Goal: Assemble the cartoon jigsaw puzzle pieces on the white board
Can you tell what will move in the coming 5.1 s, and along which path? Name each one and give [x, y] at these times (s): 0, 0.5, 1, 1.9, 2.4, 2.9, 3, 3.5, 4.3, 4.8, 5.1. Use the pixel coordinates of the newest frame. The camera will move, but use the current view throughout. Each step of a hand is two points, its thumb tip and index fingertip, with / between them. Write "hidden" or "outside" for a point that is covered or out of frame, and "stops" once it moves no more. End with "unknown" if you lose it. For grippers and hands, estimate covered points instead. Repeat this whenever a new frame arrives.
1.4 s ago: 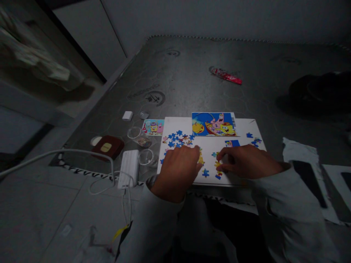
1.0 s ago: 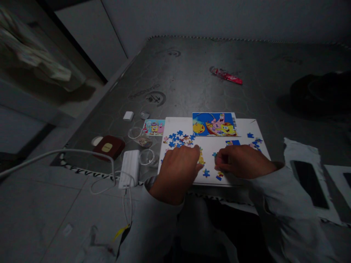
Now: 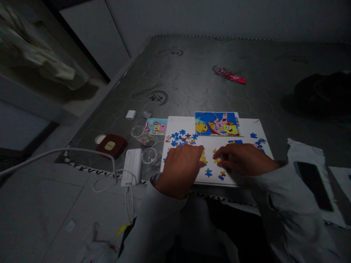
yellow puzzle piece: [217, 161] [213, 160] [211, 160] [211, 160] [208, 155] [208, 155] [207, 155] [219, 162] stops
multicolored puzzle piece: [229, 170] [229, 170] [229, 170] [229, 170] [229, 170] [229, 170] [229, 170] [229, 170] [227, 168] [216, 156] [209, 153]
right hand: [223, 163]/[215, 159] [216, 165]/[211, 158] [216, 162]/[211, 157] [215, 162]/[212, 158] [211, 153]/[213, 154] [211, 152]/[208, 153] [212, 153]/[209, 153] [223, 158]/[223, 157] [231, 171]/[225, 168] [221, 158]/[217, 157] [212, 151]/[210, 151]

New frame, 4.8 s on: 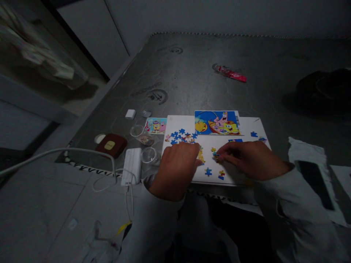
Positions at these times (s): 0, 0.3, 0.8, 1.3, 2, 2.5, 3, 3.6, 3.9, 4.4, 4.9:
multicolored puzzle piece: [216, 156] [208, 153] [208, 153] [208, 152] [206, 148] [205, 148] [206, 149] [208, 149] [218, 143] [212, 149] [217, 149]
right hand: [221, 157]/[216, 156] [212, 150]/[210, 150] [211, 149]/[208, 149] [212, 148]/[209, 146] [208, 148]/[206, 145] [209, 149]/[207, 144] [210, 151]/[206, 146] [214, 146]/[210, 145] [224, 139]/[220, 138] [216, 144]/[211, 144] [224, 147]/[222, 147]

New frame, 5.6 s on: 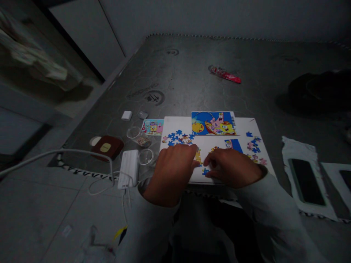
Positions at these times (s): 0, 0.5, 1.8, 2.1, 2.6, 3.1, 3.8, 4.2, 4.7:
yellow puzzle piece: [217, 162] [217, 162] [217, 162] [217, 162] [217, 162] [217, 162] [217, 162] [217, 163] [210, 165]
blue puzzle piece: [206, 172] [206, 167] [206, 166] [207, 167] [207, 150] stops
right hand: [210, 175]/[205, 166] [209, 171]/[203, 163] [209, 167]/[204, 162] [210, 169]/[205, 164] [211, 146]/[205, 146] [212, 147]/[207, 146] [224, 166]/[220, 159] [223, 165]/[216, 160] [215, 166]/[208, 162]

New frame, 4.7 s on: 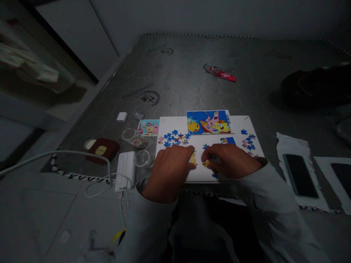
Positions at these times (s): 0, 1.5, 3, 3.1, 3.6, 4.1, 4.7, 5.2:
yellow puzzle piece: [206, 164] [197, 157] stops
right hand: [211, 165]/[204, 161] [202, 155]/[202, 156] [202, 157]/[203, 156] [202, 154]/[205, 154] [217, 149]/[221, 150] [218, 169]/[220, 163] [213, 171]/[214, 168] [215, 170]/[213, 167]

